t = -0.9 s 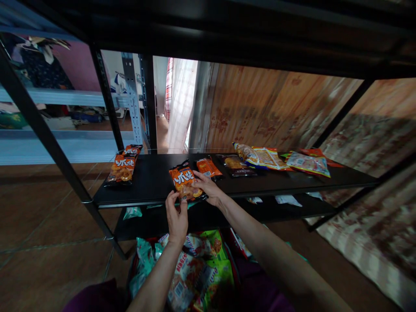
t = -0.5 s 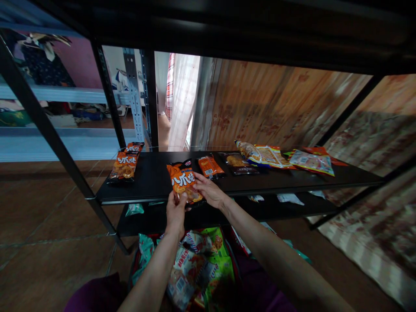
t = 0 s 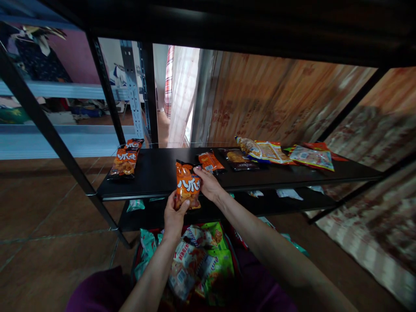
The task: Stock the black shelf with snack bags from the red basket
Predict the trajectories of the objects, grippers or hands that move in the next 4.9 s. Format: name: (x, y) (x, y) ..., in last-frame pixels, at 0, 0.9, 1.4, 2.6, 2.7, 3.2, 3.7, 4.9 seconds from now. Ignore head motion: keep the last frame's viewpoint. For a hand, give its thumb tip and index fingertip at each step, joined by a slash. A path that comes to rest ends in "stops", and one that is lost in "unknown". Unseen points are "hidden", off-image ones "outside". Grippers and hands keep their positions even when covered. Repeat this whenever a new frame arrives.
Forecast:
orange snack bag with black ends: (188, 185) (182, 196) (182, 194) (178, 210) (180, 212) (162, 201) (162, 205) (167, 204)
left hand: (189, 200)/(180, 190) (177, 218)/(171, 209) (175, 221)/(168, 206) (170, 207)/(173, 202) (170, 203)/(172, 200) (153, 197)/(154, 196) (151, 201)/(157, 195) (156, 196)/(157, 197)
right hand: (193, 168)/(194, 171) (190, 172)/(192, 176) (189, 171)/(191, 174) (172, 180)/(180, 184) (170, 180)/(177, 186) (183, 213)/(182, 205) (184, 223)/(181, 212) (185, 224)/(182, 215)

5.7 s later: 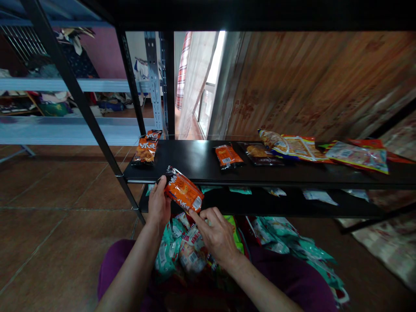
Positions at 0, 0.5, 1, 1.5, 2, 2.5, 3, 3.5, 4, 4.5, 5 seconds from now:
orange snack bag with black ends: (184, 191) (183, 193) (189, 202) (188, 207) (192, 209) (198, 200) (197, 203) (193, 206) (197, 204) (194, 200) (197, 198)
left hand: (165, 176)/(168, 177) (164, 178)/(168, 176) (170, 184)/(173, 181) (169, 185)/(168, 183) (179, 181)/(178, 181) (174, 179)/(178, 179) (190, 196)/(184, 184) (188, 200)/(185, 192) (186, 202)/(191, 201) (195, 219)/(190, 221) (196, 221)/(189, 220)
right hand: (200, 220)/(189, 209) (205, 205)/(206, 203) (210, 208)/(211, 206) (208, 214)/(207, 209) (213, 218)/(216, 213) (215, 217)/(221, 216) (210, 219)/(216, 218) (218, 209)/(212, 206) (207, 186)/(208, 188) (205, 181)/(204, 185) (207, 180)/(208, 182)

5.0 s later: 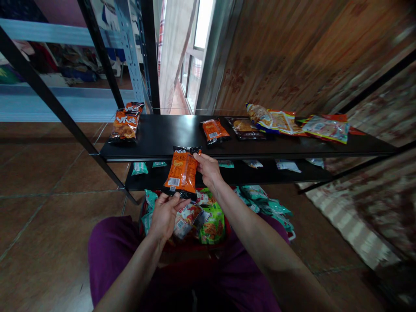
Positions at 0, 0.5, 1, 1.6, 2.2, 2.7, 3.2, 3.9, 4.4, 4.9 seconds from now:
orange snack bag with black ends: (183, 172) (174, 173) (167, 165) (169, 160) (136, 139) (120, 123) (122, 130) (126, 133) stops
left hand: (182, 193)/(175, 193) (175, 196)/(170, 196) (169, 195)/(173, 190) (165, 190)/(169, 185) (127, 148)/(124, 143) (108, 132)/(107, 124) (112, 134)/(111, 126) (120, 121)/(117, 120) (124, 122)/(121, 123) unknown
right hand: (192, 154)/(194, 156) (183, 160)/(182, 156) (176, 171)/(172, 158) (171, 169)/(171, 162) (138, 147)/(139, 144) (123, 129)/(126, 129) (126, 135)/(129, 135) (125, 123)/(135, 121) (128, 122)/(133, 120) (127, 123)/(132, 121)

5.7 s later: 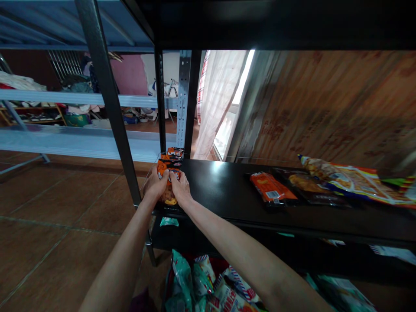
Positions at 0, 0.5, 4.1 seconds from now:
left hand: (166, 170)/(160, 166) (165, 170)/(159, 166) (166, 144)/(168, 148)
right hand: (172, 171)/(174, 171) (178, 164)/(177, 166) (187, 147)/(179, 150)

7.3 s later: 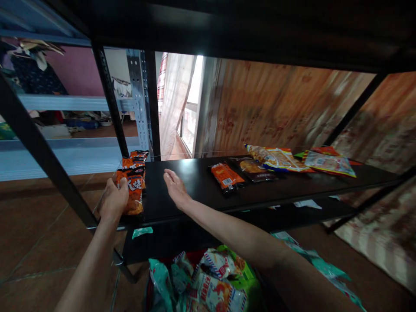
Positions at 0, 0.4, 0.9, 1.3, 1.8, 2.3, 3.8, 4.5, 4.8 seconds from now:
orange snack bag with black ends: (226, 176) (224, 174) (204, 186) (206, 185) (213, 211) (232, 245) (256, 309) (241, 252) (240, 252)
left hand: (123, 178)/(115, 180) (190, 198)/(185, 188) (194, 188)/(192, 186) (201, 186)/(185, 182) (214, 224)/(192, 198) (226, 261)/(209, 227) (218, 252)/(209, 262) (245, 296)/(233, 278) (246, 298)/(233, 281)
right hand: (165, 174)/(162, 171) (217, 186)/(223, 170) (213, 185)/(207, 186) (217, 191)/(214, 191) (224, 196)/(218, 191) (240, 218)/(234, 213) (235, 241)/(239, 247) (233, 207)/(238, 210) (231, 206)/(236, 209)

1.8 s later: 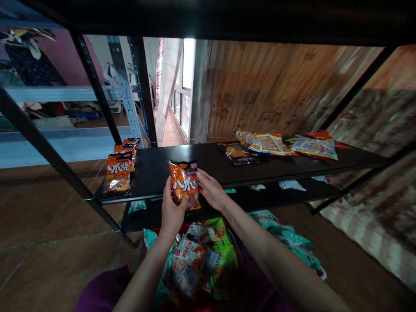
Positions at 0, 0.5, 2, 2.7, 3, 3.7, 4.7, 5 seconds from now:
orange snack bag with black ends: (185, 185) (197, 210) (209, 252) (206, 217) (206, 217) (197, 211) (192, 214) (195, 216)
left hand: (186, 196)/(171, 176) (193, 222)/(182, 198) (184, 214)/(177, 222) (197, 241)/(196, 233) (197, 241)/(195, 234) (189, 233)/(189, 226) (184, 209)/(181, 206) (185, 209)/(183, 206)
right hand: (195, 174)/(193, 170) (204, 190)/(203, 187) (200, 207)/(204, 212) (208, 184)/(211, 186) (206, 183)/(210, 186) (203, 193)/(199, 193) (213, 237)/(207, 216) (217, 242)/(209, 222)

